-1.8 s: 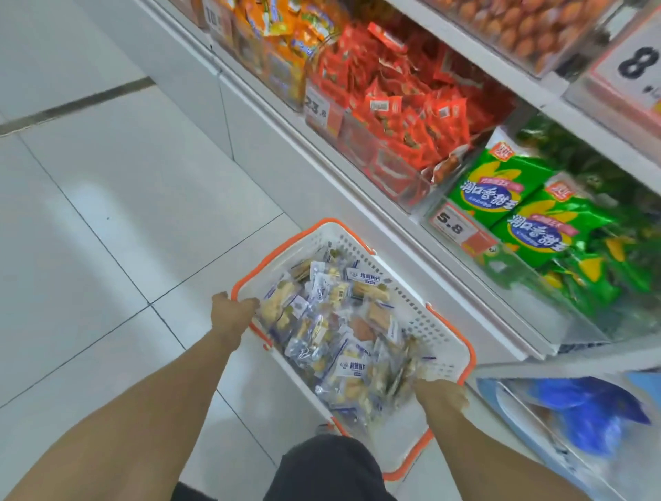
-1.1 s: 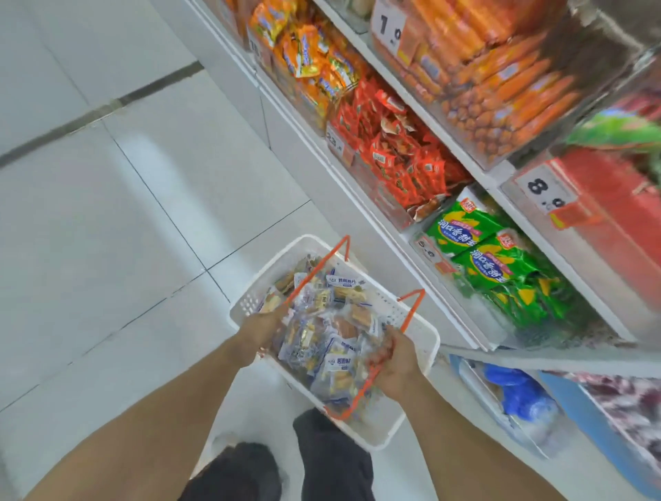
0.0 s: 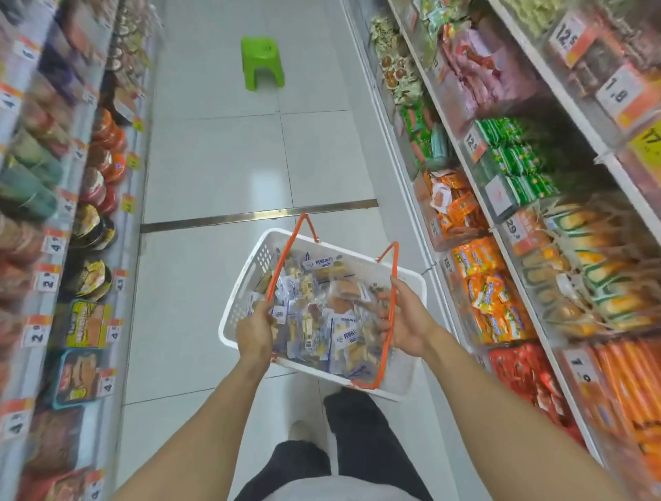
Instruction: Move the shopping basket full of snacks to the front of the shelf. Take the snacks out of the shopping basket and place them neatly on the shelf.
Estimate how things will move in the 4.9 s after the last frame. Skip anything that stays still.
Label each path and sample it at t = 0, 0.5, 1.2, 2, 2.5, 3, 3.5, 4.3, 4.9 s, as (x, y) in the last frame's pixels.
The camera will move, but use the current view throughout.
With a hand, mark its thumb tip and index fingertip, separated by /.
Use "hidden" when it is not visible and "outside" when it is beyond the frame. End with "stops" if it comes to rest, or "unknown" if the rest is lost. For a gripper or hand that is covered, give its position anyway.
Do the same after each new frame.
white shopping basket with orange handles: (324, 313) (294, 137) (267, 8) outside outside outside outside (317, 38) (317, 38)
left hand: (269, 303)/(273, 324) (237, 125)/(253, 145) outside/(236, 0) outside outside outside outside (323, 25)/(324, 23) (320, 36)/(318, 38)
right hand: (387, 278)/(382, 300) (333, 75)/(324, 102) outside outside outside outside (324, 5)/outside (337, 48)/(337, 51) (323, 57)/(336, 63)

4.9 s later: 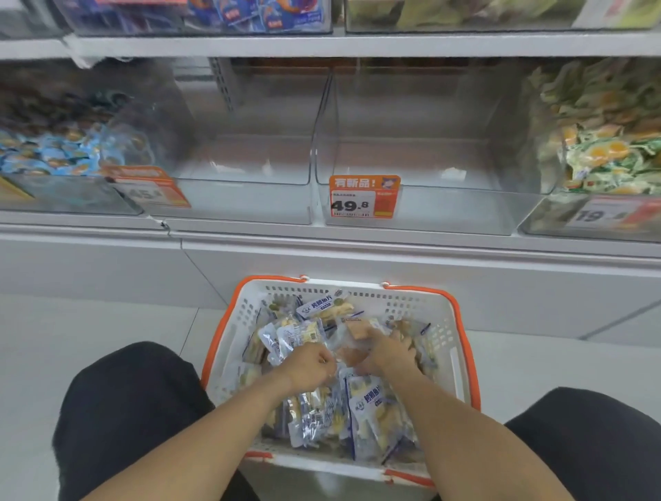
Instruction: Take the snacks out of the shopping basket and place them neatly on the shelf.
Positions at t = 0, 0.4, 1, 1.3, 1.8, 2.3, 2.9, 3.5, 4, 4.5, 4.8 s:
clear packet of orange-brown snack: (357, 333) (318, 318) (318, 247) (330, 245) (346, 190) (365, 158) (356, 180) (355, 178) (360, 172) stops
left hand: (334, 361)/(336, 367) (339, 346)/(318, 320) (298, 251)/(312, 247) (313, 251)/(322, 234) (320, 210)/(327, 184) (323, 198)/(308, 160) (311, 204)/(305, 167) (310, 205)/(305, 170) (320, 292)/(328, 289) (371, 376)/(370, 355) (376, 370)/(382, 325)
right hand: (356, 363)/(373, 331) (314, 307)/(325, 331) (356, 245)/(361, 228) (363, 238)/(362, 225) (382, 201)/(380, 180) (394, 155)/(387, 150) (366, 164)/(367, 174) (368, 158)/(368, 172) (321, 283)/(327, 277) (392, 377)/(392, 354) (374, 335)/(371, 330)

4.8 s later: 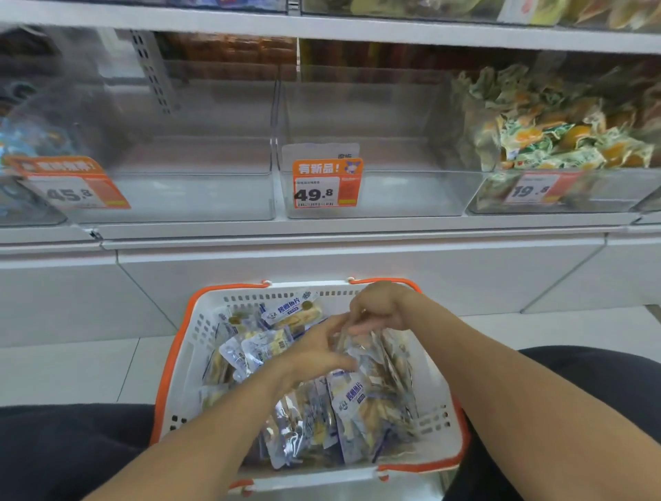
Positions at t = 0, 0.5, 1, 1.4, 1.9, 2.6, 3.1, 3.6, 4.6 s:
white-and-blue packet of fish slices: (351, 341) (289, 218) (218, 215) (185, 222) (159, 178) (157, 105) (152, 104) (111, 97) (137, 103)
left hand: (357, 359)/(357, 314) (272, 233)/(280, 216) (179, 214)/(193, 200) (146, 183)/(146, 169) (124, 194)/(128, 170) (85, 164)/(92, 168) (87, 165)/(86, 175) (83, 168)/(76, 156) (254, 403)/(251, 374)
right hand: (351, 324)/(347, 320) (300, 260)/(292, 240) (282, 216)/(231, 190) (218, 234)/(225, 214) (159, 192)/(173, 162) (156, 99)/(168, 102) (153, 102)/(182, 112) (129, 98)/(139, 106) (297, 402)/(301, 372)

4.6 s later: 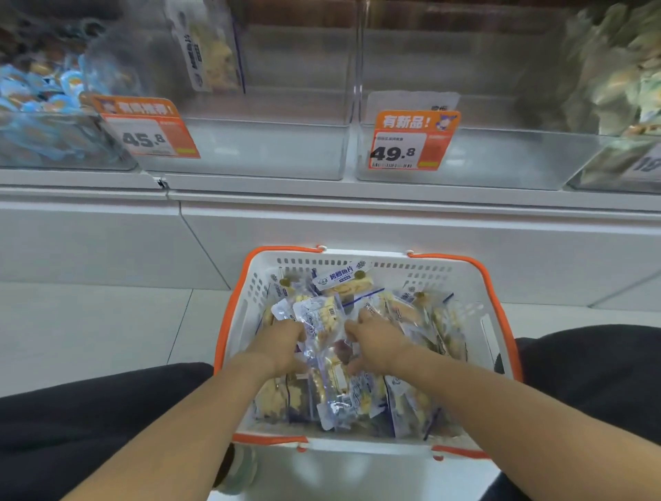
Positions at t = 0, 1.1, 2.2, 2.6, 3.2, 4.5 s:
white-and-blue packet of fish slices: (325, 346) (323, 242) (207, 55) (205, 48) (199, 48) (209, 48)
left hand: (306, 367)/(303, 338) (290, 233)/(293, 191) (149, 107)/(144, 117) (150, 103)/(145, 114) (149, 104)/(145, 116) (345, 338)/(350, 330)
right hand: (348, 372)/(353, 343) (343, 246)/(336, 209) (226, 58)/(233, 54) (218, 52)/(238, 52) (215, 72)/(231, 71) (358, 327)/(375, 333)

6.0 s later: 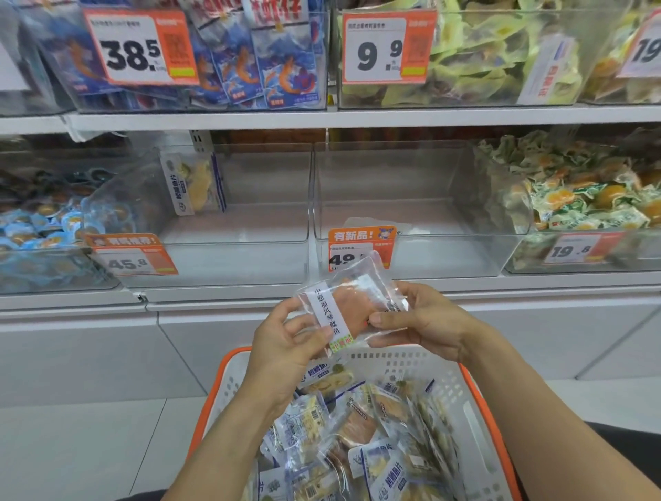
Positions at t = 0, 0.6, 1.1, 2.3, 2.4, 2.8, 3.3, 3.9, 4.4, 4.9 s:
clear packet of orange-brown snack: (352, 304) (417, 193) (403, 199) (344, 176) stops
left hand: (331, 334)/(313, 302) (324, 223)/(335, 197) (333, 199)/(347, 203) (328, 211)/(310, 180) (326, 213)/(311, 181) (326, 210)/(311, 180) (327, 212)/(311, 181) (320, 314)/(329, 312) (320, 464)/(307, 445) (288, 425)/(285, 406)
right hand: (372, 329)/(363, 304) (439, 212)/(455, 200) (420, 205)/(430, 191) (351, 180)/(367, 167) (346, 178)/(365, 168) (362, 175)/(360, 181) (357, 180)/(361, 185) (389, 217)/(383, 210) (338, 461)/(332, 426) (289, 449)/(310, 441)

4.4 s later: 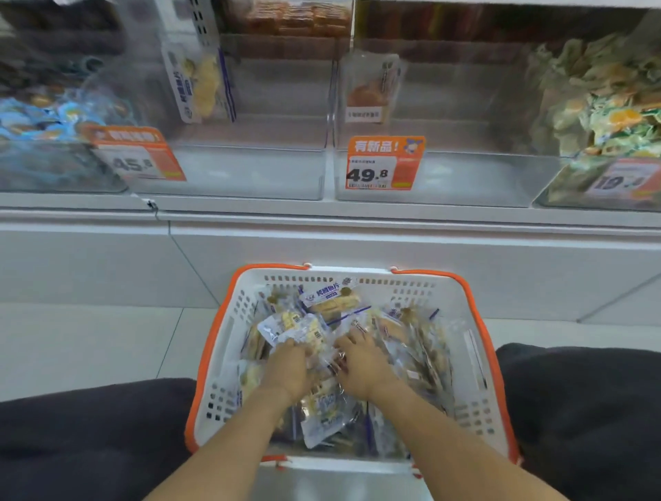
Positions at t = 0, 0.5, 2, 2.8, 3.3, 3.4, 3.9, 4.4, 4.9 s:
white-and-blue packet of fish slices: (308, 339) (302, 337) (270, 115) (215, 88) (200, 87) stops
white-and-blue packet of fish slices: hidden hidden hidden hidden hidden hidden (305, 332) (301, 334) (291, 297)
left hand: (322, 371)/(311, 355) (294, 336)/(292, 320) (236, 132)/(232, 124) (186, 168)/(156, 147) (182, 152)/(159, 133) (182, 144)/(165, 126) (289, 322)/(282, 299) (280, 332)/(270, 315) (286, 280)/(285, 293)
right hand: (339, 370)/(336, 342) (295, 355)/(314, 351) (276, 133)/(280, 122) (207, 77)/(230, 83) (206, 92)/(214, 97) (200, 91)/(199, 91) (331, 354)/(335, 326) (314, 367)/(318, 348) (298, 319)/(299, 315)

